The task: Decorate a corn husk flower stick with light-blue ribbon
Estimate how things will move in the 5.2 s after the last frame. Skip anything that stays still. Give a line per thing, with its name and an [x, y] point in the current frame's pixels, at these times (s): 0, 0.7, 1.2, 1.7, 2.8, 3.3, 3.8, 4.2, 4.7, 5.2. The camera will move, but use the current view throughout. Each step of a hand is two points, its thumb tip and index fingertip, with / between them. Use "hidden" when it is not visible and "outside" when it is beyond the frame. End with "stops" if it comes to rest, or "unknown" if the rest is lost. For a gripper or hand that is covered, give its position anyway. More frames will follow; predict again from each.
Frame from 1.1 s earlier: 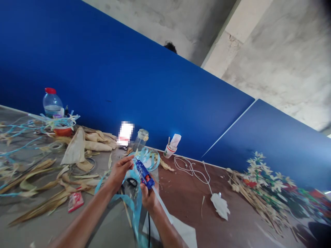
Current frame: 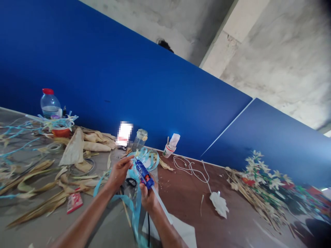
blue hot glue gun: [145, 176] [147, 175] [150, 175] [151, 175] [148, 176] [154, 172] [152, 187] [156, 193] stops
right hand: [143, 185]/[145, 175] [144, 184]/[143, 178] [145, 183]/[144, 178] [146, 183]/[144, 176] [142, 184]/[141, 182] [150, 180]/[152, 175] [153, 191]/[155, 186] [142, 165]/[141, 159] [139, 163]/[141, 164] [138, 163]/[138, 164]

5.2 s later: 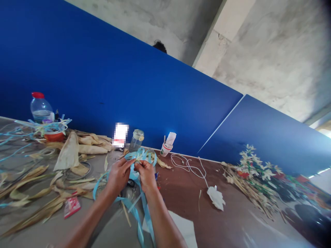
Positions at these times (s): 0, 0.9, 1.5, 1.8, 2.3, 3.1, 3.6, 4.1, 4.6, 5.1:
corn husk flower stick: [137, 158] [138, 159] [135, 162] [134, 163] [134, 162] [132, 162] [131, 163] [131, 163] [134, 162] [131, 163]
left hand: [131, 166]/[137, 161] [133, 160]/[136, 160] [134, 164]/[137, 163] [135, 166]/[136, 167] [135, 164]/[132, 168] [133, 164]/[132, 168] [133, 166]/[133, 165] [134, 165]/[133, 164] [134, 166]/[135, 164] [130, 163]/[132, 164]
right hand: [135, 163]/[135, 165] [140, 162]/[138, 164] [135, 165]/[132, 166] [135, 165]/[134, 168] [136, 164]/[136, 170] [135, 167]/[133, 170] [134, 169]/[131, 171] [132, 169]/[129, 170] [134, 168]/[131, 171] [132, 169]/[132, 173]

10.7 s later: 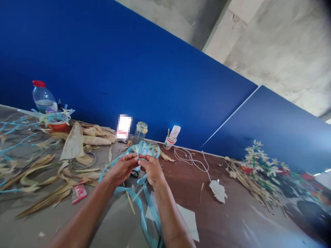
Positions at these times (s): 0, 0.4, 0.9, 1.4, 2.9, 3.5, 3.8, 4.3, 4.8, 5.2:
left hand: [139, 158]/[139, 159] [139, 156]/[136, 160] [138, 157]/[135, 160] [139, 158]/[135, 161] [138, 158]/[135, 160] [138, 156]/[135, 160] [138, 158]/[133, 162] stops
right hand: [139, 161]/[139, 160] [138, 160]/[138, 163] [139, 160]/[139, 163] [137, 161]/[136, 164] [139, 162]/[136, 165] [140, 157]/[141, 163] [139, 159]/[140, 163] [140, 159]/[141, 162] [152, 154]/[153, 151] [158, 170]/[158, 169]

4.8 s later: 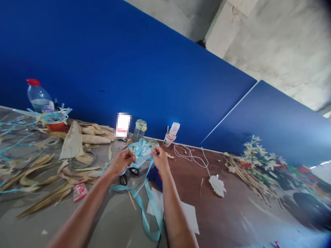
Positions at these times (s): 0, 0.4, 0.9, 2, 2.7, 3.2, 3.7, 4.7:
right hand: [151, 151]/[153, 148] [158, 167]/[158, 165] [157, 182]/[157, 175] [154, 180]/[148, 178] [152, 181]/[146, 179] stops

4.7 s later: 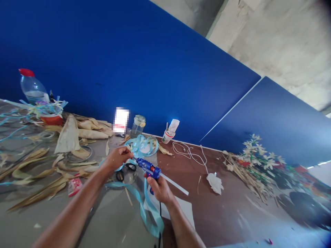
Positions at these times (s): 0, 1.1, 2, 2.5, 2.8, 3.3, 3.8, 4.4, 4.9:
blue hot glue gun: [149, 169] [154, 178] stops
long light-blue ribbon: [136, 193] [136, 195] [135, 193] [135, 194] [135, 194] [136, 193] [136, 194] [136, 194] [138, 201]
right hand: [148, 176]/[143, 177] [157, 176]/[157, 172] [136, 160]/[136, 160] [135, 160]/[136, 159] [136, 159]/[137, 159] [137, 159]/[139, 158] [137, 160]/[139, 159] [146, 155]/[144, 153] [121, 175]/[124, 167]

